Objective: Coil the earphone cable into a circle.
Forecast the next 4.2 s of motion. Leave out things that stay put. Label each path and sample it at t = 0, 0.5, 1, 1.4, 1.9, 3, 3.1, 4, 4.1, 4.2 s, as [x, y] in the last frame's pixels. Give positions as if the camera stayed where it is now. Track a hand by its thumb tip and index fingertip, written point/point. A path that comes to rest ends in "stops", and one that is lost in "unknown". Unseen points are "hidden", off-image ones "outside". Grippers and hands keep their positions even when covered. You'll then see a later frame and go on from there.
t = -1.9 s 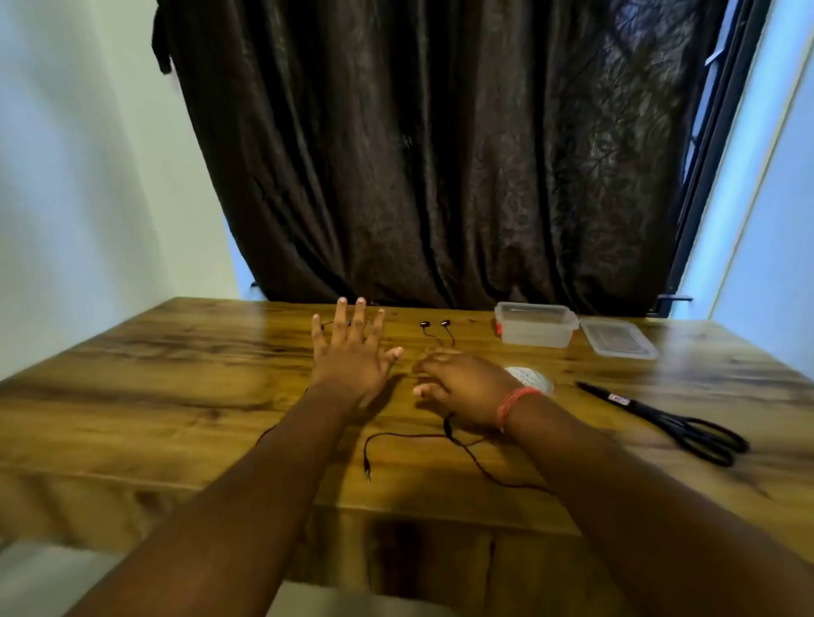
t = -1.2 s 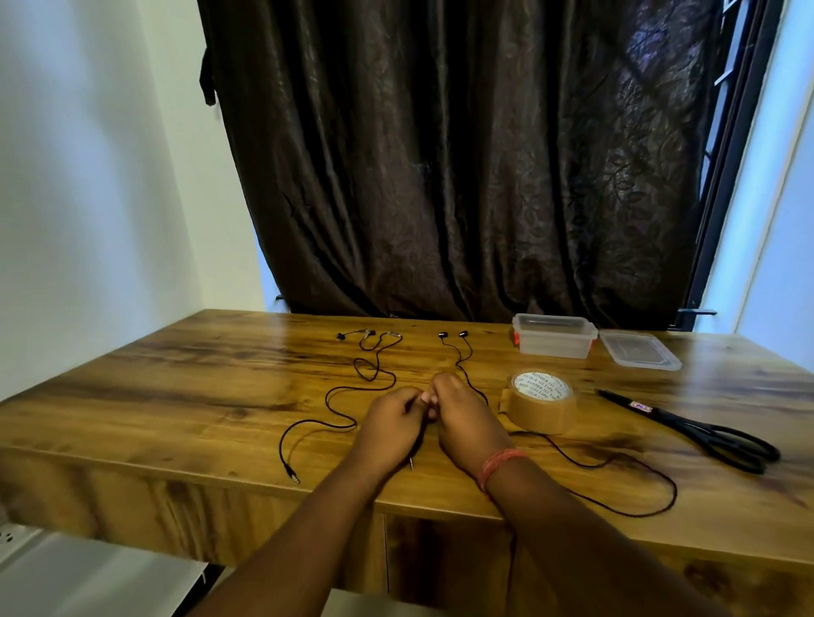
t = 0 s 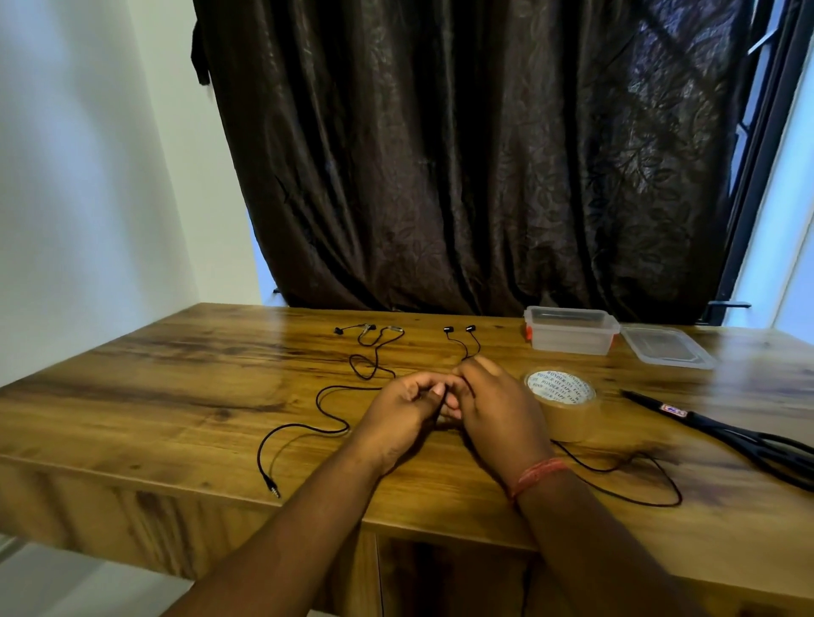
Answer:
black wired earphones: [441, 402] [463, 403] [437, 342] [462, 358] [460, 346] [466, 364] [467, 366] [439, 339] stops
left hand: [443, 388]/[463, 387] [447, 377]/[463, 377] [428, 316]/[440, 307] [459, 338]/[474, 345] [461, 333]/[476, 328] [458, 338]/[477, 339] [462, 339]/[479, 345] [435, 319]/[447, 312] [438, 324]/[450, 318] [441, 327]/[453, 320]
right hand: [457, 381]/[451, 382] [459, 356]/[456, 361] [443, 358]/[437, 355] [470, 331]/[469, 336] [475, 348]/[463, 334] [469, 330]/[463, 336] [473, 325]/[467, 330] [441, 349]/[439, 355] [448, 340]/[443, 342] [458, 332]/[451, 334]

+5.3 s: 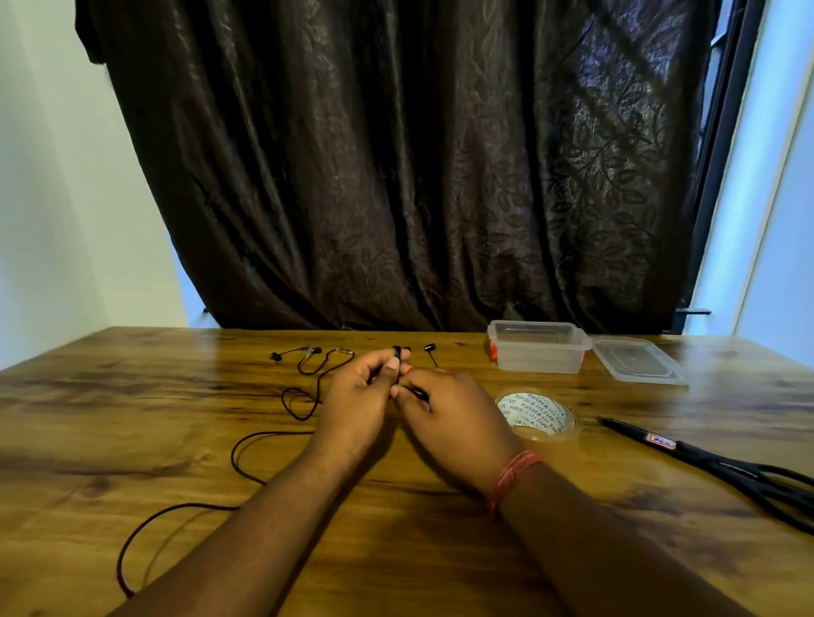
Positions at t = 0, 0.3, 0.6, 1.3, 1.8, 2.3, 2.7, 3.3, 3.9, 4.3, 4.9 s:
black wired earphones: [398, 363] [405, 388] [409, 383] [383, 353] [421, 386] [385, 362] [408, 377] [416, 393] [408, 416] [415, 421] [417, 402]
left hand: [395, 359]/[410, 350] [408, 374]/[427, 380] [412, 375]/[433, 376] [376, 350]/[392, 328] [417, 384]/[439, 373] [381, 353]/[399, 332] [404, 373]/[424, 370] [408, 386]/[429, 382] [409, 400]/[425, 400] [413, 394]/[428, 393] [408, 374]/[427, 376]
right hand: [394, 385]/[393, 395] [417, 365]/[417, 366] [428, 350]/[426, 355] [390, 395]/[389, 403] [433, 347]/[430, 354] [398, 395]/[400, 406] [412, 371]/[410, 377] [435, 357]/[427, 364] [412, 387]/[404, 379] [418, 384]/[420, 381] [416, 384]/[420, 372]

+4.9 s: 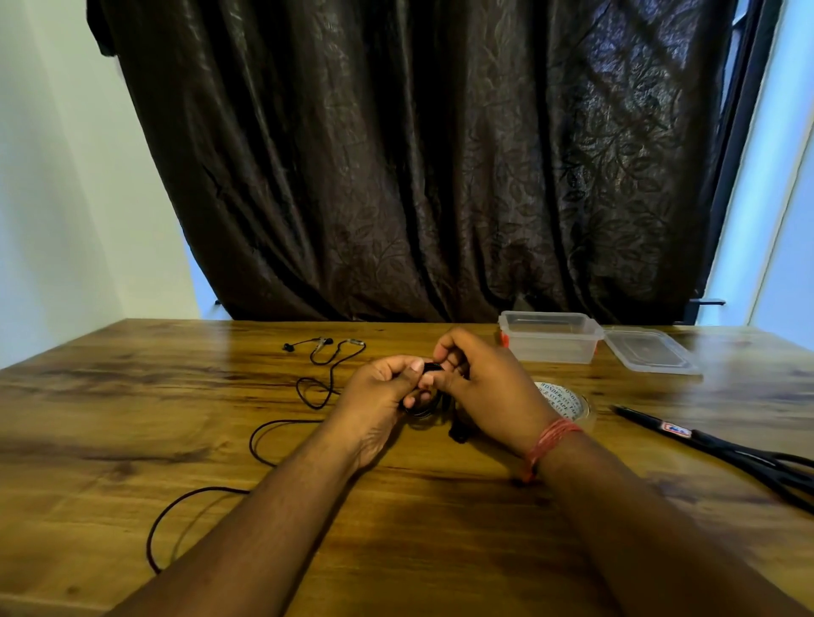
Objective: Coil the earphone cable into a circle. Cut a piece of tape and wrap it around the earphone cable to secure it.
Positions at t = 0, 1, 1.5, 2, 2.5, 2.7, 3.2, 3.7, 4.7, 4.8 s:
black wired earphones: [432, 391] [439, 378] [437, 381] [432, 379] [421, 387] [421, 389] [414, 385] [407, 389] [424, 398] [422, 400]
roll of brown tape: [562, 407] [562, 407] [562, 407] [562, 407] [528, 424] [485, 404] [466, 400] [454, 392] [464, 390] [463, 390]
left hand: [423, 363]/[441, 365] [422, 368]/[428, 352] [416, 373]/[435, 368] [396, 339]/[431, 356] [444, 386]/[445, 382] [450, 389]/[447, 383] [435, 379]/[437, 384] [420, 367]/[429, 381] [417, 364]/[431, 374] [425, 362]/[432, 377]
right hand: [431, 373]/[435, 361] [444, 352]/[444, 351] [445, 352]/[445, 352] [470, 330]/[467, 329] [500, 433]/[516, 420] [466, 402]/[482, 404] [460, 394]/[457, 390] [449, 370]/[451, 362] [449, 370]/[455, 357] [450, 370]/[457, 357]

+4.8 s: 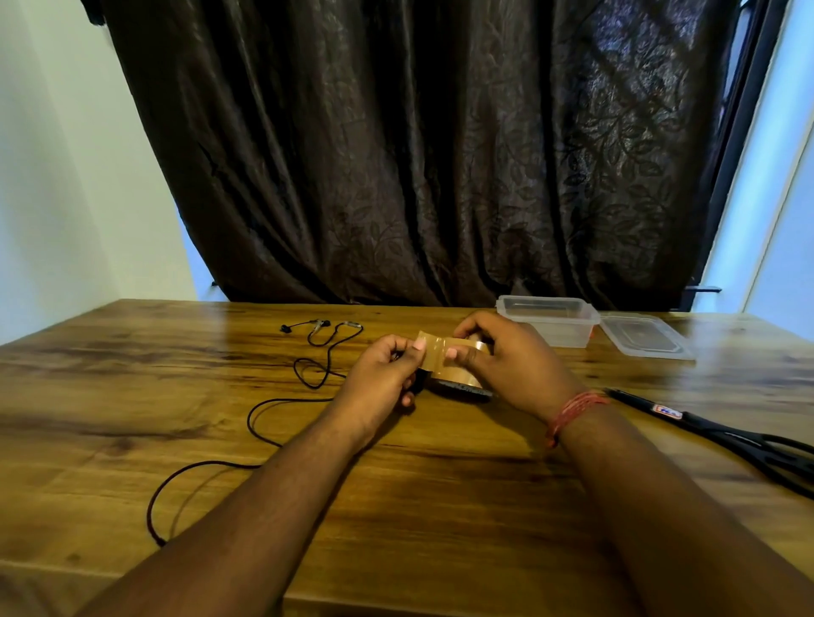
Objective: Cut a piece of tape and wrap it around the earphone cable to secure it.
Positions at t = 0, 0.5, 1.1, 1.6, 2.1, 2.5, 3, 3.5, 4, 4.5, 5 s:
black wired earphones: [418, 380] [410, 375] [413, 374] [415, 376] [411, 375] [407, 372] [404, 369] [395, 368] stops
black scissors: [710, 427] [710, 427] [710, 427] [734, 439] [737, 444] [678, 425] [438, 431] [412, 426] stops
left hand: [422, 343]/[429, 358] [415, 334]/[421, 350] [418, 342]/[423, 350] [416, 343]/[424, 346] [416, 343]/[423, 347] [412, 343]/[418, 346] [406, 340]/[415, 345] [403, 340]/[411, 344] [402, 335]/[409, 345] [400, 339]/[408, 342] [403, 339]/[413, 349]
right hand: [447, 350]/[454, 338] [456, 323]/[459, 334] [462, 334]/[472, 325] [746, 425]/[737, 413] [758, 456]/[758, 440] [678, 455]/[679, 423] [462, 439]/[447, 453] [455, 434]/[435, 459] [431, 429]/[422, 459] [437, 451]/[423, 464] [432, 438]/[418, 457]

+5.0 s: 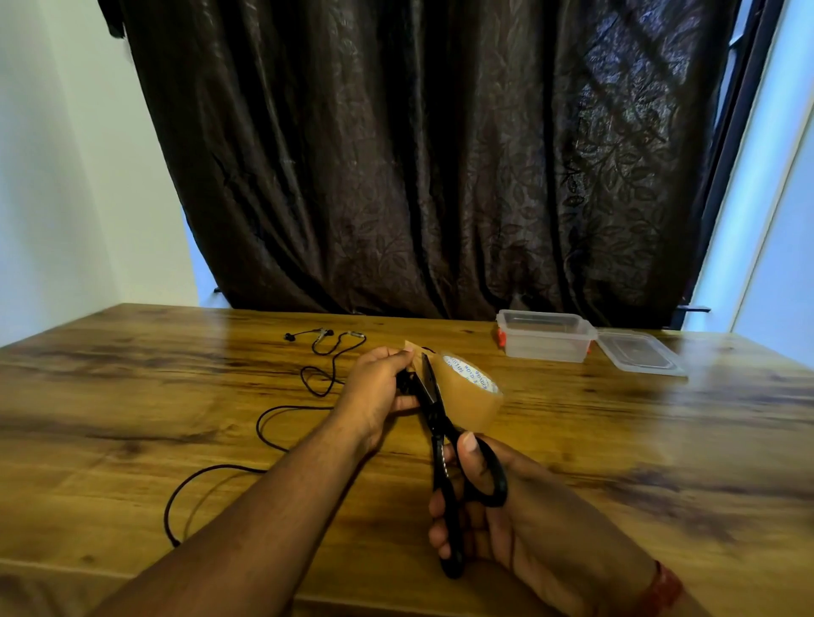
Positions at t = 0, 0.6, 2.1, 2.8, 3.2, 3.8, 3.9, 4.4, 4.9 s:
black wired earphones: [404, 382] [403, 379] [405, 380] [404, 381] [408, 380] [412, 380] [414, 383] [419, 389] [428, 393]
roll of brown tape: [466, 391] [468, 379] [468, 383] [472, 401] [472, 401] [472, 401] [472, 401] [474, 408] [515, 414]
black scissors: [440, 427] [440, 426] [433, 431] [437, 436] [601, 468] [620, 422] [618, 423] [625, 424] [625, 424]
small piece of brown tape: hidden hidden hidden [410, 353] [409, 350] [415, 350] [415, 350] [423, 357] [434, 358]
left hand: [411, 350]/[420, 360] [410, 344]/[416, 355] [409, 346]/[416, 357] [404, 348]/[415, 353] [403, 346]/[412, 348] [410, 359]/[421, 356] [414, 361]/[424, 359] [424, 366]/[434, 367] [429, 373]/[441, 369]
right hand: [449, 443]/[430, 463] [448, 457]/[428, 460] [430, 446]/[424, 447] [440, 470]/[435, 468] [617, 521]/[607, 499] [614, 431]/[626, 443] [615, 433]/[627, 444] [478, 412]/[471, 400] [504, 396]/[501, 393]

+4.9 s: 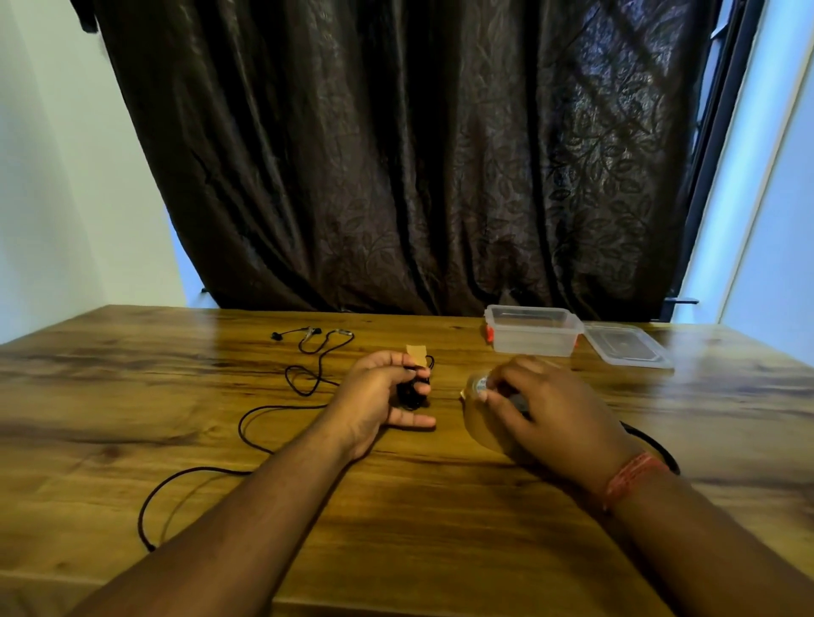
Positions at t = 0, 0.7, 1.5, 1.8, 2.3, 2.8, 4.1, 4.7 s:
black wired earphones: [411, 391] [421, 389] [439, 390] [435, 391] [436, 381] [443, 391] [432, 389] [434, 390]
small piece of brown tape: [416, 355] [443, 370] [448, 359] [446, 358] [455, 337] [458, 328] [441, 363] [438, 341]
left hand: [411, 370]/[423, 366] [445, 384]/[442, 379] [438, 374]/[443, 378] [440, 363]/[444, 369] [424, 360]/[439, 364] [429, 363]/[442, 359] [425, 358]/[428, 359] [428, 362]/[432, 362]
right hand: [483, 392]/[482, 389] [448, 354]/[446, 360] [457, 339]/[455, 348] [449, 344]/[445, 352] [462, 332]/[459, 333] [448, 366]/[460, 326] [446, 359]/[443, 356] [447, 364]/[441, 338]

